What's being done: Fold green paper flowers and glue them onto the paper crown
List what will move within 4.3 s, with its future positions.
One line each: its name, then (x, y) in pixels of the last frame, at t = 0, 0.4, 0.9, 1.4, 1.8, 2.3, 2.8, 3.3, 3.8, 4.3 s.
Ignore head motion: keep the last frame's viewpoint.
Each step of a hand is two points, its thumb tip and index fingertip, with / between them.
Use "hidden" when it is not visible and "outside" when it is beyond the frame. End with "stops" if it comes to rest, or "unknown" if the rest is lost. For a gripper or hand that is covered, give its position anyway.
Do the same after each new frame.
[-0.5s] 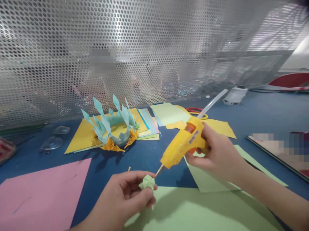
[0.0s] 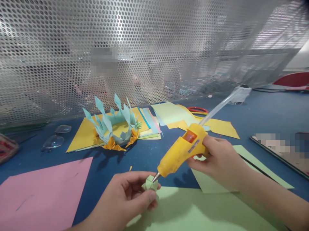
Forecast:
yellow hot glue gun: (184, 148) (185, 149) (186, 149) (186, 150) (188, 150) (188, 152) (187, 154) (189, 159) (210, 113) (232, 129)
green folded paper flower: (151, 184) (151, 184) (151, 184) (151, 184) (151, 185) (150, 184) (149, 182) (148, 181) (147, 176) (146, 163)
left hand: (158, 194)/(159, 182) (160, 193)/(159, 180) (158, 192)/(159, 177) (162, 195)/(157, 177) (158, 195)/(157, 177) (158, 194)/(153, 177) (158, 191)/(149, 178) (156, 187)/(148, 176) (151, 185)/(149, 171) (146, 168)/(140, 156)
right hand: (194, 152)/(202, 155) (193, 151)/(203, 158) (193, 148)/(210, 158) (194, 148)/(205, 156) (195, 150)/(195, 152) (194, 150)/(187, 147) (190, 148)/(188, 147) (191, 160)/(190, 151) (209, 124)/(220, 122) (180, 145)/(187, 135)

